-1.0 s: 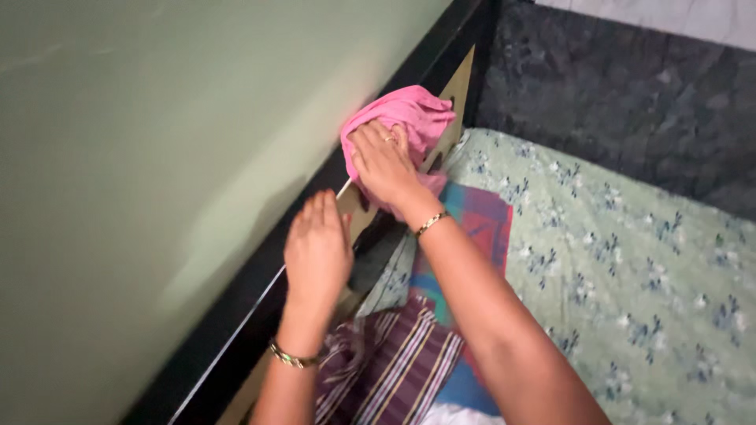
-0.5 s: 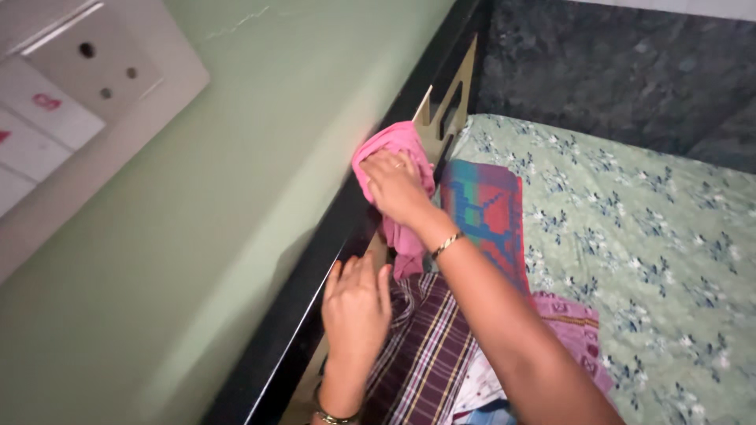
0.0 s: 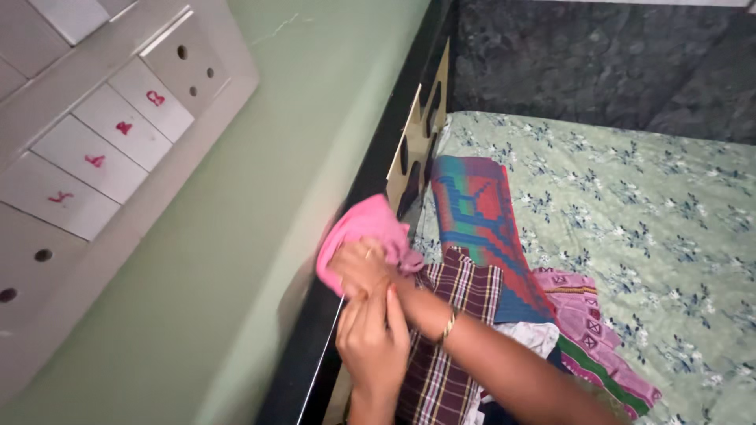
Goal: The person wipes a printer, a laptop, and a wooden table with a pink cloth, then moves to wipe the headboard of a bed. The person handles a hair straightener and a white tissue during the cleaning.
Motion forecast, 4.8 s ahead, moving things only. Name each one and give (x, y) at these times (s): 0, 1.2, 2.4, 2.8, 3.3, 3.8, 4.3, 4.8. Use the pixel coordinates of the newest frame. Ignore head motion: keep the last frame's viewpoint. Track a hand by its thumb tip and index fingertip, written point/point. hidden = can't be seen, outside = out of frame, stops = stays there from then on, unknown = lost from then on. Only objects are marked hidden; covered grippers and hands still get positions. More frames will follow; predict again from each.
pink cloth: (366, 234) (309, 398) outside outside outside (311, 364) (342, 318) (347, 309)
left hand: (390, 292)/(385, 284) outside outside outside outside outside outside/(305, 414) outside/(307, 416)
right hand: (342, 280)/(327, 266) outside outside outside outside (329, 263)/(334, 241) (318, 311)/(315, 287) (319, 329)/(312, 304)

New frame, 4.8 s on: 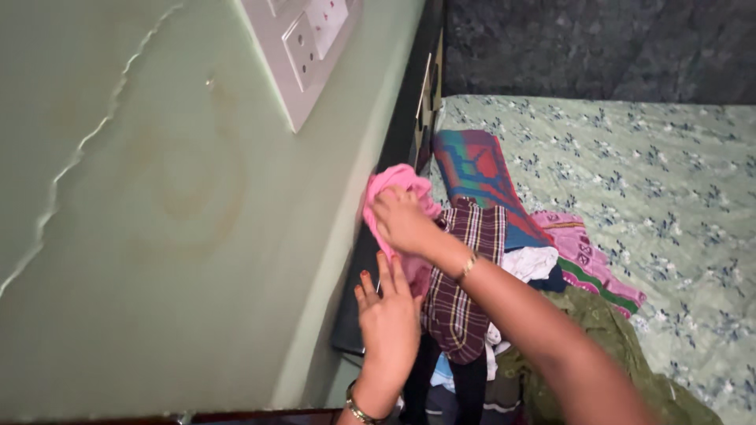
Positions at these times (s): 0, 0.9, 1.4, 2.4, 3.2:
pink cloth: (399, 207) (399, 192) (402, 174) (457, 195) (437, 235)
left hand: (418, 298)/(390, 258) (397, 293)/(389, 265) (396, 277)/(377, 261) (449, 251)/(432, 249) (433, 223)/(455, 220)
right hand: (379, 223)/(371, 206) (387, 212)/(381, 196) (391, 192)/(382, 177) (453, 181)/(442, 171) (466, 240)/(460, 222)

